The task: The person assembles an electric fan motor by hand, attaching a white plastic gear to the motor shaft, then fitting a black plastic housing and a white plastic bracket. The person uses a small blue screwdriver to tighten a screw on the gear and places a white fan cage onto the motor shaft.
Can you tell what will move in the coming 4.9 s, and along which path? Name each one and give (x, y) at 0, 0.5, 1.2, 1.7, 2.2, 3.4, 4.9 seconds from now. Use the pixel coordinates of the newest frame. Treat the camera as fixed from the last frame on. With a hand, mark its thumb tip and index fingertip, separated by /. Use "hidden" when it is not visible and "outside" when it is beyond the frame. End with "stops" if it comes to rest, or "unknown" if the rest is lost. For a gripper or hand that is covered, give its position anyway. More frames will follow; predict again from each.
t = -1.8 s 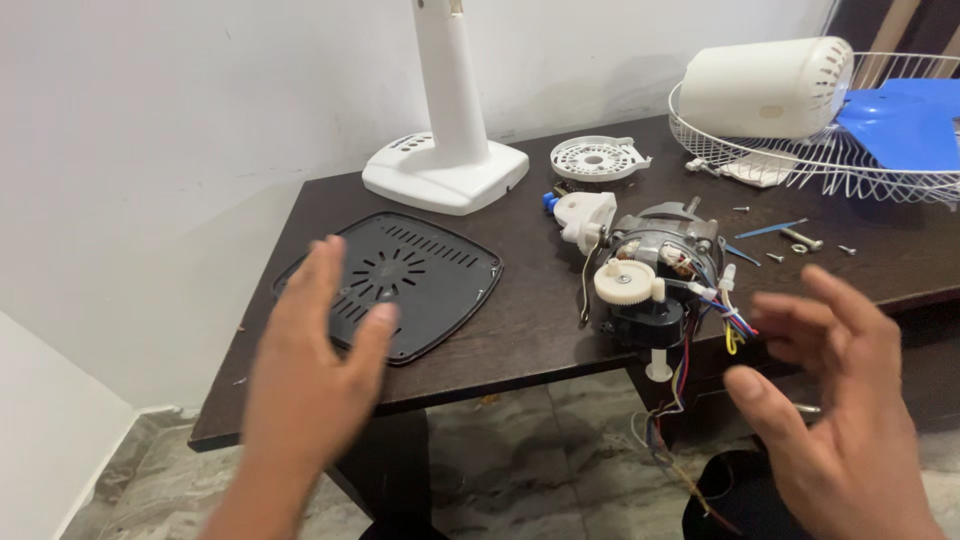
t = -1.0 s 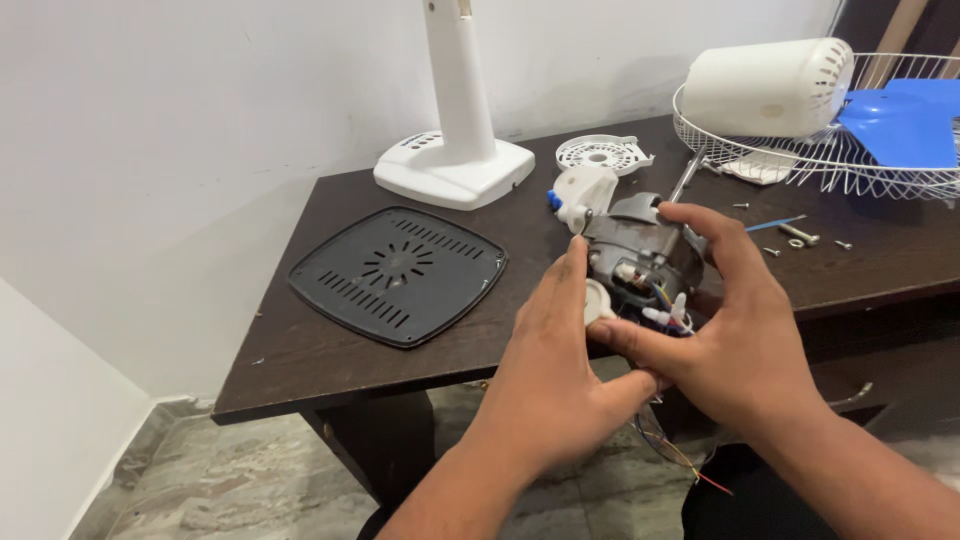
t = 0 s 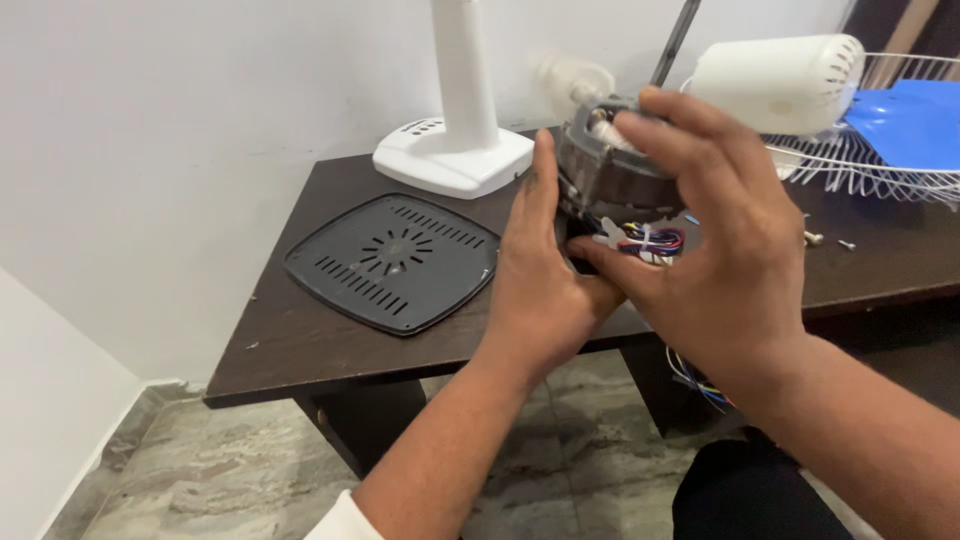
fan motor assembly with wires: (622, 168) (587, 196) (538, 207) (497, 207) (469, 209) (444, 217) (416, 230)
left hand: (625, 267)/(534, 126) (613, 294)/(532, 159) (606, 255)/(544, 172) (413, 169)/(509, 172) (388, 183)/(485, 170) (394, 202)/(488, 159) (392, 209)/(451, 159)
right hand: (580, 248)/(625, 130) (574, 275)/(571, 196) (552, 326)/(548, 231) (598, 185)/(578, 171) (567, 229)/(551, 220) (553, 238)/(543, 239) (488, 308)/(522, 256)

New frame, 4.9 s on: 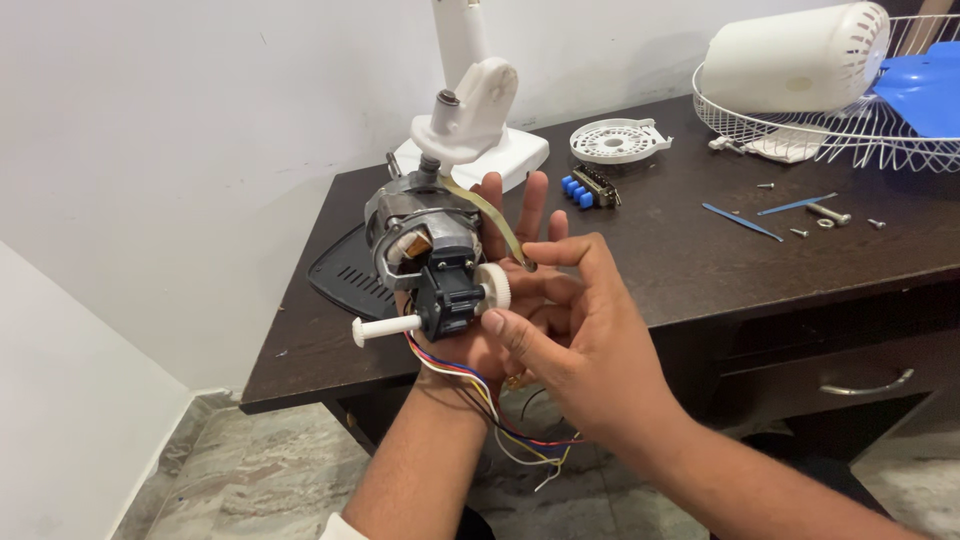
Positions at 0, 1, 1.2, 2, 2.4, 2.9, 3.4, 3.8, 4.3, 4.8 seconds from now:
fan motor assembly with wires: (429, 246) (481, 233) (485, 231) (493, 232) (511, 226) (532, 225) (567, 212) (603, 186) (641, 180) (608, 182)
left hand: (406, 228)/(458, 179) (401, 217)/(528, 202) (406, 219)/(512, 199) (409, 207)/(533, 208) (425, 210)/(542, 226) (458, 209)/(546, 224) (542, 232)/(562, 221) (586, 220)/(584, 198) (624, 185)/(564, 173) (569, 146)/(589, 202)
right hand: (498, 318)/(531, 266) (511, 285)/(544, 267) (518, 283)/(541, 273) (533, 287)/(549, 268) (557, 261)/(557, 279) (580, 251)/(555, 268) (635, 246)/(577, 274) (683, 219)/(624, 256) (689, 216)/(667, 246) (673, 193)/(626, 218)

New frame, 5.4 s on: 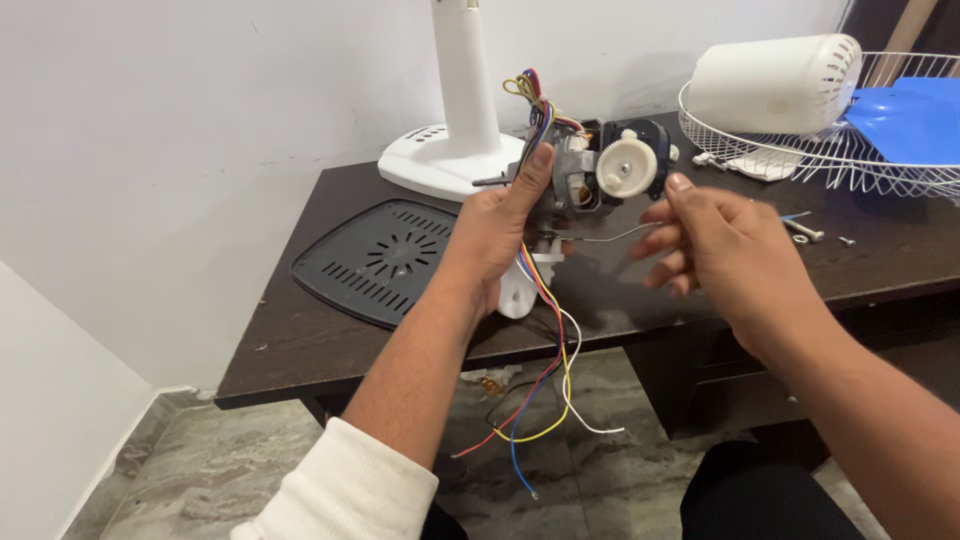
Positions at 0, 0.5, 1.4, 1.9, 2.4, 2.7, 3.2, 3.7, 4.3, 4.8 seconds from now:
fan motor assembly with wires: (582, 170) (565, 175) (569, 175) (571, 174) (573, 164) (593, 147) (581, 161) (591, 174) (582, 179) (539, 179)
left hand: (543, 150)/(570, 209) (523, 154)/(563, 207) (534, 164)/(562, 221) (536, 168)/(562, 219) (530, 165)/(563, 202) (520, 172)/(570, 190) (500, 174)/(546, 174) (512, 186)/(548, 179) (502, 189)/(538, 188) (464, 182)/(515, 181)
right hand: (679, 181)/(645, 226) (596, 163)/(634, 116) (591, 173)/(627, 127) (581, 179)/(648, 144) (595, 184)/(652, 125) (596, 169)/(712, 95) (578, 196)/(655, 122) (597, 242)/(677, 162) (572, 266)/(658, 175) (511, 286)/(579, 191)

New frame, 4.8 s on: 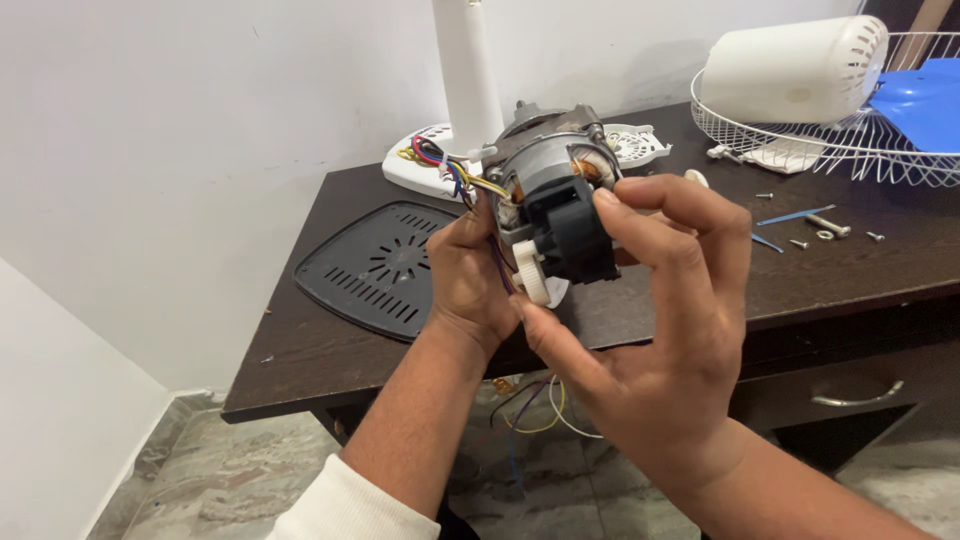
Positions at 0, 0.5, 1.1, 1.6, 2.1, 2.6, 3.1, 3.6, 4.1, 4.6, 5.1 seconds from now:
fan motor assembly with wires: (552, 183) (545, 189) (554, 212) (557, 178) (585, 170) (594, 183) (587, 191) (587, 202) (580, 209) (541, 224) (509, 227)
left hand: (472, 186)/(526, 183) (475, 189)/(523, 186) (472, 194)/(526, 189) (483, 171)/(535, 172) (507, 168)/(587, 196) (545, 184)/(568, 191) (541, 198)/(589, 191) (540, 210)/(590, 194) (530, 211)/(586, 186) (523, 249)/(549, 214) (477, 217)/(521, 208)
right hand: (524, 299)/(597, 199) (519, 319)/(584, 228) (539, 322)/(585, 275) (552, 278)/(598, 202) (585, 225)/(644, 162) (604, 262)/(669, 202) (594, 275)/(659, 227) (588, 300)/(669, 262) (575, 308)/(648, 288) (557, 323)/(638, 265) (541, 313)/(575, 234)

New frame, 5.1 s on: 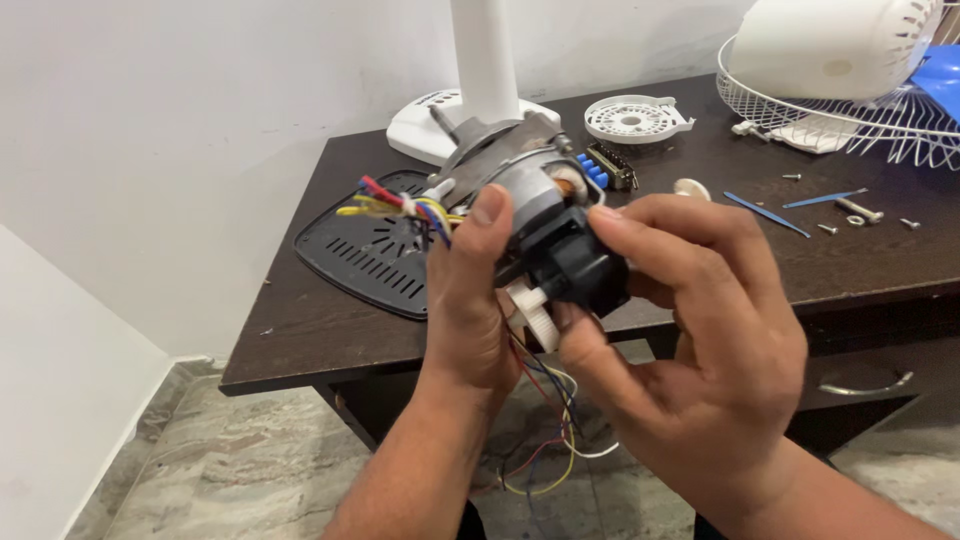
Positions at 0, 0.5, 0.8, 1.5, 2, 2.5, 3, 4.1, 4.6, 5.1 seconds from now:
fan motor assembly with wires: (528, 201) (530, 199) (525, 196) (544, 182) (560, 157) (559, 159) (571, 154) (560, 162) stops
left hand: (492, 189)/(539, 182) (490, 192)/(524, 177) (478, 180)/(535, 178) (474, 124)/(565, 161) (504, 112)/(582, 146) (484, 112)/(582, 152) (492, 117)/(578, 154) (481, 130)/(546, 151) (489, 128)/(562, 162) (491, 133)/(555, 157)
right hand: (561, 298)/(606, 210) (558, 298)/(605, 212) (556, 283)/(590, 198) (615, 196)/(656, 131) (637, 250)/(628, 244) (630, 268)/(626, 258) (676, 211)/(653, 236) (619, 262)/(607, 169) (604, 304)/(615, 180) (565, 301)/(625, 193)

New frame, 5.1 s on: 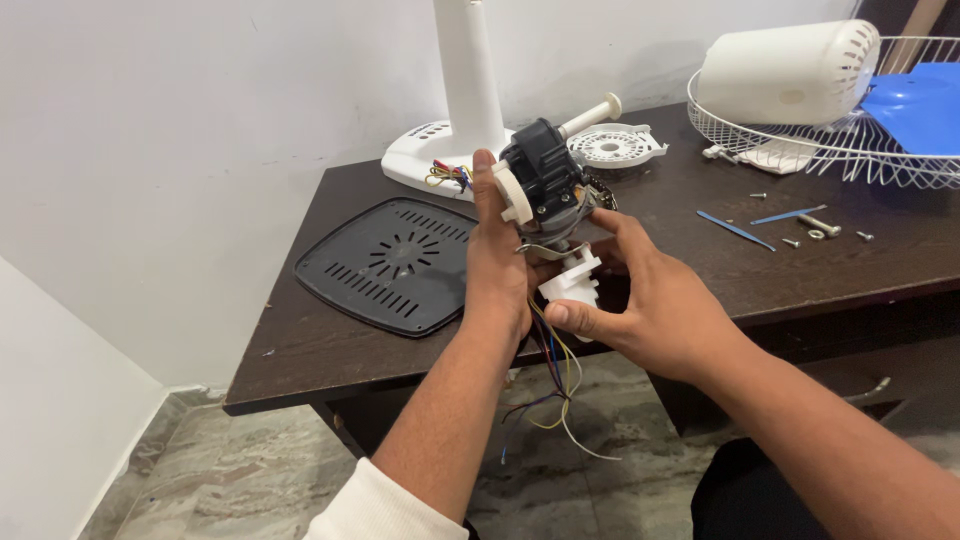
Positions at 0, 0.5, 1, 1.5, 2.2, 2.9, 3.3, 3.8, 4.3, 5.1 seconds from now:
fan motor assembly with wires: (545, 189) (535, 191) (534, 189) (536, 189) (531, 197) (523, 205) (517, 211) (504, 200) (510, 196) (521, 194)
left hand: (475, 163)/(537, 181) (468, 176)/(497, 165) (471, 167)/(518, 169) (468, 175)/(512, 172) (465, 178)/(516, 172) (464, 177)/(529, 184) (453, 185)/(520, 189) (453, 181)/(516, 186) (448, 180)/(521, 182) (450, 170)/(544, 183)
right hand: (549, 316)/(602, 212) (572, 346)/(583, 222) (574, 349)/(581, 222) (565, 347)/(583, 224) (588, 282)/(585, 241) (586, 316)/(579, 254) (584, 313)/(565, 262) (601, 268)/(583, 247) (609, 241)/(586, 234) (574, 201)/(591, 151)

